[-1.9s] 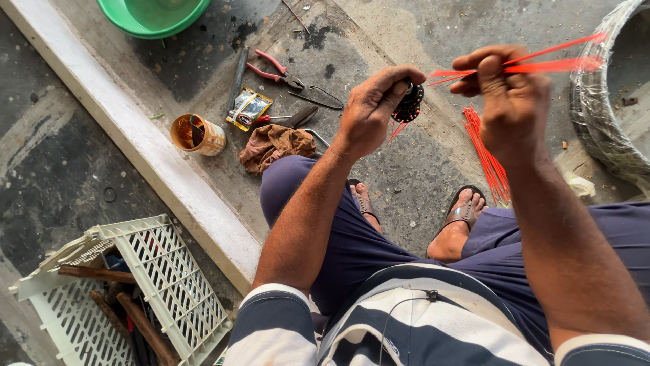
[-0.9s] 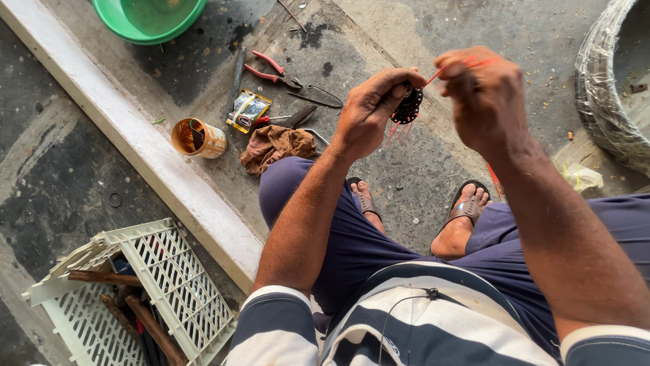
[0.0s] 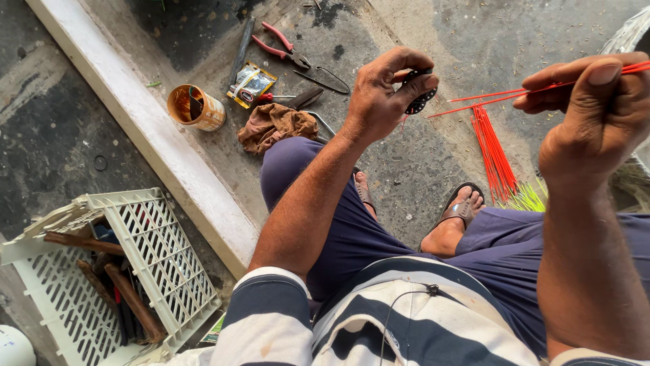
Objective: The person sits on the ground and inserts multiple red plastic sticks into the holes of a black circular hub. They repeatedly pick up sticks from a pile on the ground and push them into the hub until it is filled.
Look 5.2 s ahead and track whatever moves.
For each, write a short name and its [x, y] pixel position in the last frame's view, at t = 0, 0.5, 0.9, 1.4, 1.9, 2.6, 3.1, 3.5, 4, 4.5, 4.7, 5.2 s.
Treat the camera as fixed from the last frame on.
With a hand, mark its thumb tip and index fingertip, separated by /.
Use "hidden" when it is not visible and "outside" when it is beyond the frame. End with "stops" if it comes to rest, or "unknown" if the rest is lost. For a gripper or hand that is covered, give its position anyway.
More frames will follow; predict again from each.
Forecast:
black circular hub: [417, 91] [419, 92] [417, 91] [420, 91] [419, 88] [428, 83] [425, 76] [435, 71] [424, 73] [431, 63] stops
bunch of red sticks: [559, 85] [546, 77] [551, 69] [543, 63] [543, 61] [482, 73] hidden hidden hidden hidden hidden hidden
bunch of red sticks: hidden hidden hidden hidden hidden hidden hidden hidden hidden [510, 108] [552, 57] [559, 36]
left hand: [437, 80]/[431, 66] [440, 84]/[432, 70] [436, 83]/[430, 70] [437, 82]/[431, 69] [437, 80]/[432, 67] [442, 73]/[439, 60] [433, 71]/[435, 58] [446, 67]/[447, 53] [438, 64]/[440, 51] [444, 55]/[448, 42] [448, 55]/[452, 41] [453, 55]/[455, 40]
right hand: [601, 82]/[563, 93] [581, 72]/[558, 69] [553, 64]/[529, 64] [514, 62]/[496, 70] [513, 61]/[494, 72] [463, 84]/[471, 70] [491, 150]/[496, 148] [492, 150]/[497, 145] [488, 152]/[493, 147] [500, 127]/[505, 120] [514, 79]/[528, 61] [518, 51]/[511, 52]

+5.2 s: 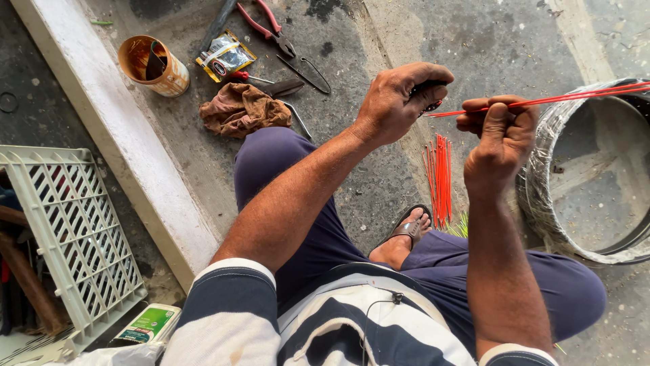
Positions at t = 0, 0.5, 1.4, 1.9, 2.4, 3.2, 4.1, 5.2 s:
black circular hub: [428, 97] [431, 100] [431, 103] [429, 101] [425, 101] [421, 104] [419, 107] [412, 88]
bunch of red sticks: [536, 102] [534, 109] [535, 98] [511, 107] [484, 110] [550, 92] [445, 73] hidden
left hand: [446, 91]/[450, 78] [449, 93]/[453, 81] [447, 95]/[453, 82] [445, 93]/[450, 80] [440, 93]/[448, 82] [434, 97]/[443, 85] [430, 94]/[438, 81] [417, 74]/[423, 66]
right hand: [501, 104]/[494, 103] [454, 107]/[461, 110] [463, 102]/[455, 108] [452, 132]/[459, 108] [427, 128]/[428, 124] [513, 93]/[506, 92] [474, 81]/[471, 85] [436, 177]/[444, 172]

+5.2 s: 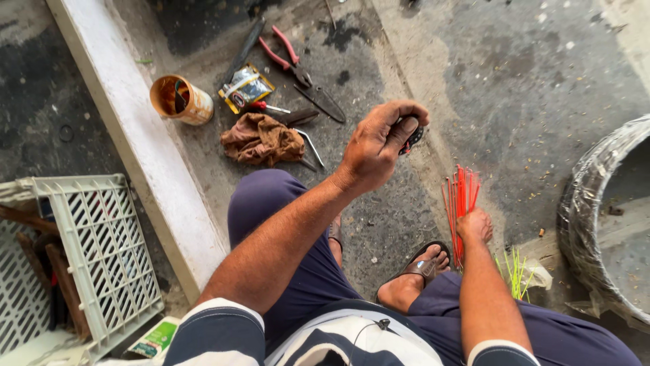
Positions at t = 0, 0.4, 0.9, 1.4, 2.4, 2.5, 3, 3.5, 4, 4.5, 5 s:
black circular hub: [409, 135] [402, 129] [402, 134] [411, 144] [416, 150] [418, 151] [416, 151] [416, 152] [418, 151] stops
bunch of red sticks: [467, 201] [482, 178] [438, 182] [510, 160] [509, 133] [477, 128] [548, 147] [544, 145] [539, 146] [559, 150] [549, 161]
left hand: [414, 121]/[422, 113] [408, 116]/[420, 105] [410, 116]/[420, 100] [424, 130]/[428, 118] [427, 142]/[435, 131] stops
right hand: [460, 212]/[470, 206] [476, 182]/[478, 184] [424, 173]/[420, 169] [483, 161]/[477, 161] [491, 143]/[469, 142] [486, 139]/[469, 135] [525, 137]/[503, 139] [519, 136]/[499, 140] [517, 133]/[498, 138] [542, 140]/[511, 143] [535, 141]/[504, 146]

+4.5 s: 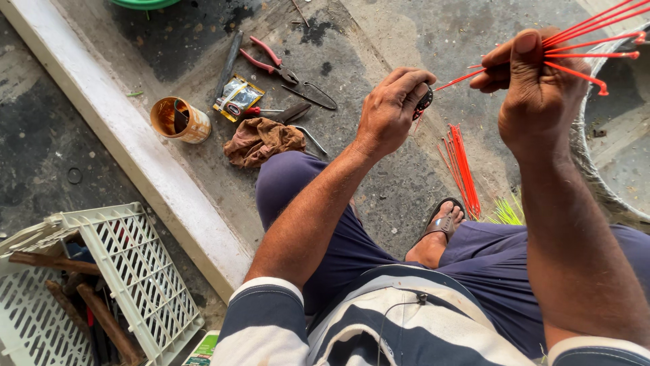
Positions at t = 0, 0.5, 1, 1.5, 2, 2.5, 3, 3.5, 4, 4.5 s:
black circular hub: [421, 101] [422, 100] [419, 101] [420, 102] [418, 103] [416, 100] [418, 101] [420, 103] [420, 103] [412, 112]
bunch of red sticks: [543, 50] [537, 60] [542, 56] [483, 91] [533, 60] [542, 59] [536, 63] [520, 64] [525, 93] [566, 86]
left hand: [426, 85]/[431, 80] [426, 86]/[431, 81] [422, 87]/[429, 81] [425, 86]/[429, 80] [419, 88]/[427, 83] [415, 85]/[423, 81] [417, 86]/[426, 83] [420, 89]/[429, 85] [421, 88]/[428, 84] [427, 100]/[425, 91]
right hand: [528, 44]/[501, 61] [523, 45]/[496, 62] [523, 47]/[492, 73] [467, 78]/[464, 87] [513, 40]/[484, 69] [516, 41]/[496, 66] [506, 44]/[486, 66] [484, 44]/[473, 61] [507, 78]/[489, 73] [546, 77]/[534, 80]

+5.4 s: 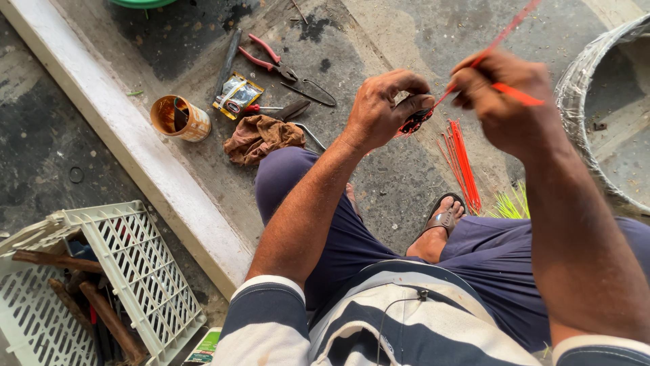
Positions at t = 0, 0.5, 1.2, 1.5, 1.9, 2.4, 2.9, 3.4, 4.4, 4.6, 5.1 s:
black circular hub: [414, 116] [422, 108] [478, 130] [476, 129] [456, 146] [470, 134] [504, 82] [424, 99] [405, 123] [404, 119] [407, 114]
bunch of red sticks: [491, 73] [461, 152] [478, 86] hidden hidden hidden hidden hidden [550, 88] [553, 84] [555, 82]
left hand: [433, 101]/[426, 92] [443, 93]/[433, 85] [524, 133]/[519, 115] [476, 151]/[477, 133] [453, 92]/[485, 110] [467, 97]/[492, 127] [466, 132]/[447, 138] [405, 74]/[388, 79] [361, 90]/[354, 99] [363, 88]/[356, 95] [366, 86]/[356, 92]
right hand: [462, 74]/[457, 76] [420, 156]/[442, 110] [447, 126]/[451, 114] [462, 97]/[481, 93] [484, 114]/[508, 103] [498, 106]/[513, 93] [525, 79]/[533, 74] [467, 129]/[460, 122] [505, 95]/[510, 93] [510, 91]/[512, 90] [521, 80]/[523, 83]

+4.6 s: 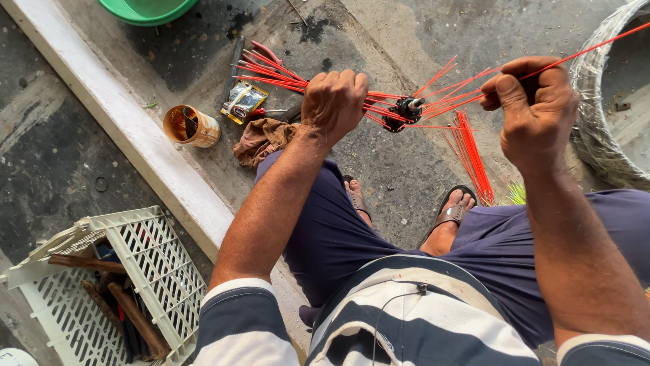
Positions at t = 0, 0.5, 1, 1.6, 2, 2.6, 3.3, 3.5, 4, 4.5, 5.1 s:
black circular hub: [402, 113] [404, 108] [399, 92] [397, 86] [396, 87] [398, 89] [406, 119] [406, 121] [400, 125] stops
bunch of red sticks: hidden hidden hidden [469, 148] [487, 143] [538, 115] [567, 72] [540, 84] [431, 122] [468, 91] [497, 81]
single red stick: hidden hidden hidden hidden hidden hidden hidden hidden hidden [356, 49] [343, 62]
left hand: [359, 86]/[352, 93] [363, 83]/[352, 90] [352, 77]/[342, 82] [357, 75]/[338, 85] [351, 77]/[337, 84] [360, 75]/[343, 80] [383, 88]/[357, 86] [384, 91]/[355, 87] [386, 93]/[356, 87] [378, 92]/[345, 88] [378, 92]/[347, 88]
right hand: [505, 77]/[508, 76] [514, 66]/[517, 69] [519, 35]/[516, 44] [473, 156]/[478, 151] [484, 147]/[486, 146] [529, 101]/[524, 101] [545, 73]/[526, 76] [491, 86]/[476, 87] [429, 112]/[435, 97] [439, 96]/[437, 101] [456, 74]/[449, 83]

